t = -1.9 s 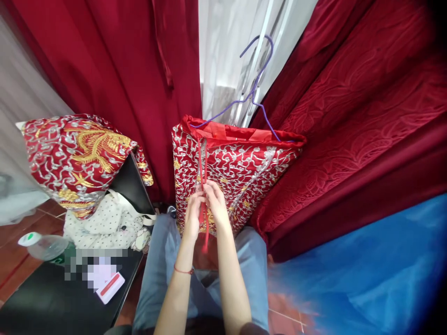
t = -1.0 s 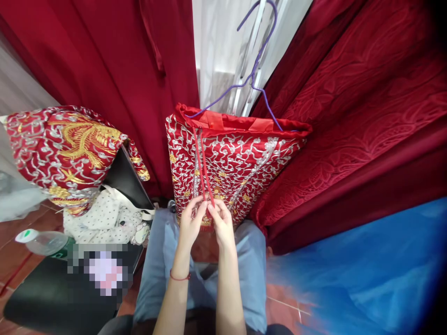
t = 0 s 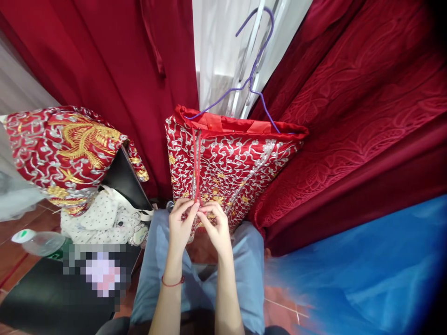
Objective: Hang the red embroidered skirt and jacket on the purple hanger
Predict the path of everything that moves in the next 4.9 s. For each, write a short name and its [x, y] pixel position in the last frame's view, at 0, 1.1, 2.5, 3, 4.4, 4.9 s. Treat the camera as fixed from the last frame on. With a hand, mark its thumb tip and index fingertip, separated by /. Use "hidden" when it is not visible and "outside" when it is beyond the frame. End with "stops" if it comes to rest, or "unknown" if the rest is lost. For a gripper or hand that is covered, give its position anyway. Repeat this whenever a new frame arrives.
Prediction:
red embroidered skirt: [226, 167] [225, 171] [225, 173] [224, 173] [220, 178] [218, 178]
left hand: [198, 204]/[200, 200] [192, 159]/[193, 158] [154, 170]/[177, 166] [168, 174]/[170, 175] [183, 141]/[181, 148] [172, 131]/[172, 135]
right hand: [199, 212]/[198, 213] [200, 211]/[199, 211] [207, 211]/[206, 212] [214, 208]/[213, 207] [198, 147]/[202, 156] [223, 145]/[228, 153]

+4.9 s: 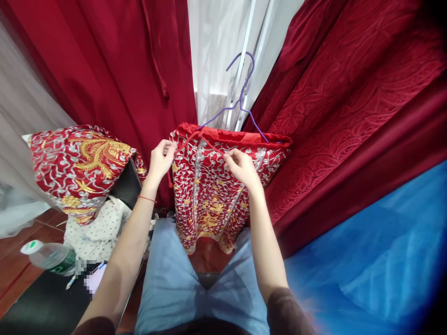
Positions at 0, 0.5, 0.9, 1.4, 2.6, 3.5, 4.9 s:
left hand: [176, 144]/[176, 147] [200, 136]/[198, 143] [188, 148]/[191, 147] [189, 138]/[192, 140] [201, 142]/[199, 149] [172, 129]/[171, 134] [196, 145]/[199, 137]
right hand: [221, 155]/[226, 161] [198, 138]/[201, 149] [210, 140]/[209, 148] [209, 143]/[203, 150] [207, 145]/[204, 144] [231, 144]/[225, 139] [200, 148]/[202, 150]

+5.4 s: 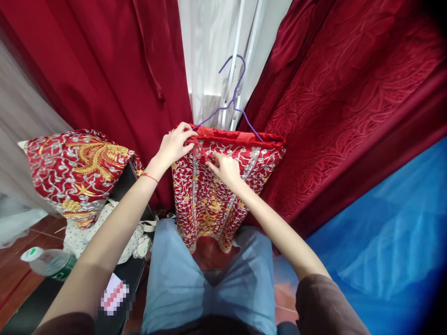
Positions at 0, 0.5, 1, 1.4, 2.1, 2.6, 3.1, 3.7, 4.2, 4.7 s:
red embroidered skirt: [214, 186] [217, 188] [211, 187] [221, 190] [221, 187] [221, 180] [213, 177] [258, 208] stops
red and gold embroidered jacket: [78, 171] [78, 171] [78, 171] [78, 171] [78, 171] [78, 171] [78, 171] [85, 180] [177, 220] [200, 199]
left hand: [191, 144]/[197, 135] [190, 146]/[187, 135] [181, 139]/[182, 141] [181, 134]/[182, 139] [182, 132]/[183, 131] [178, 128]/[177, 121] [174, 141]/[165, 124] [117, 167]/[124, 157] [176, 180]/[169, 141] [178, 189]/[178, 166]
right hand: [209, 161]/[212, 160] [199, 149]/[194, 146] [208, 148]/[208, 151] [221, 145]/[221, 147] [270, 145]/[267, 146] [266, 134]/[263, 139] [264, 140]/[266, 130] [169, 171]/[164, 147] [194, 161]/[190, 158] [219, 149]/[212, 149]

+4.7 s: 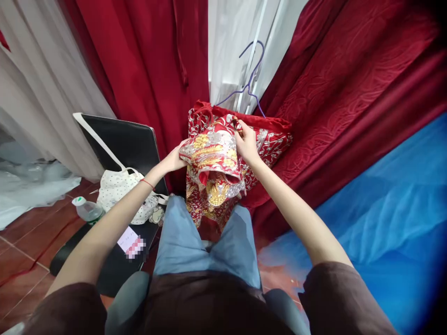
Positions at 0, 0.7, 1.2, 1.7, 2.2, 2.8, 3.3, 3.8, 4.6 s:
red embroidered skirt: [260, 149] [260, 149] [260, 149] [260, 149] [260, 149] [260, 149] [236, 154] [245, 151] [240, 167]
red and gold embroidered jacket: [213, 166] [197, 182] [198, 188] [218, 193] [227, 193] [203, 169] [180, 157] [182, 165] [185, 158]
left hand: [194, 162]/[195, 144] [195, 138]/[197, 136] [194, 151]/[197, 151] [205, 170]/[195, 150] [227, 156]/[220, 141] [185, 120]/[183, 125] [168, 100]/[161, 106] [171, 100]/[165, 106] [226, 77]/[219, 82]
right hand: [233, 128]/[226, 129] [213, 175]/[220, 171] [207, 194]/[220, 179] [246, 169]/[245, 171] [250, 137]/[246, 139] [202, 107]/[213, 104] [206, 111]/[212, 113] [223, 111]/[227, 124] [266, 100]/[260, 120]

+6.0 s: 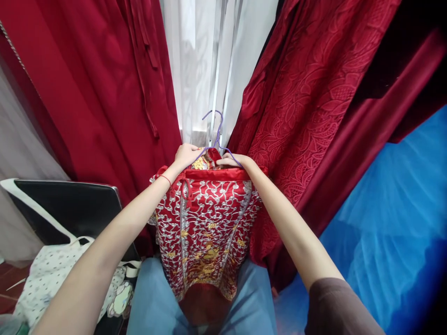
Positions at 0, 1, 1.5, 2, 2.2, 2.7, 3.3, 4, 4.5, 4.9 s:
red embroidered skirt: hidden [207, 223] [205, 222] [207, 224] [206, 224] [205, 223] [204, 222] [209, 227] [212, 231] [211, 234]
red and gold embroidered jacket: [205, 161] [206, 155] [206, 159] [202, 163] [201, 162] [199, 159] [184, 157] [150, 184] [149, 189] [144, 190]

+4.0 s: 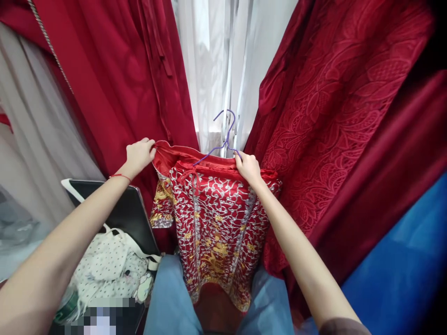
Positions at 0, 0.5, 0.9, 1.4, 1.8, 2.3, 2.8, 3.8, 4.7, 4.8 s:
red embroidered skirt: [218, 233] [221, 234] [219, 236] [219, 236] [219, 237] [220, 235] [216, 227] [224, 230] [230, 233] [230, 232]
red and gold embroidered jacket: [166, 186] [166, 191] [161, 191] [164, 197] [163, 202] [162, 199] [157, 194] [187, 214] stops
left hand: [153, 149]/[152, 148] [149, 161]/[157, 159] [145, 155]/[148, 150] [164, 169]/[155, 159] [150, 174]/[151, 177] [148, 166]/[152, 165] [142, 162]/[143, 160] [181, 151]/[185, 155] [176, 172]/[175, 169] [172, 171]/[174, 170]
right hand: [234, 153]/[232, 157] [236, 156]/[234, 160] [235, 156]/[233, 159] [237, 156]/[235, 160] [236, 157]/[234, 161] [236, 157]/[236, 164] stops

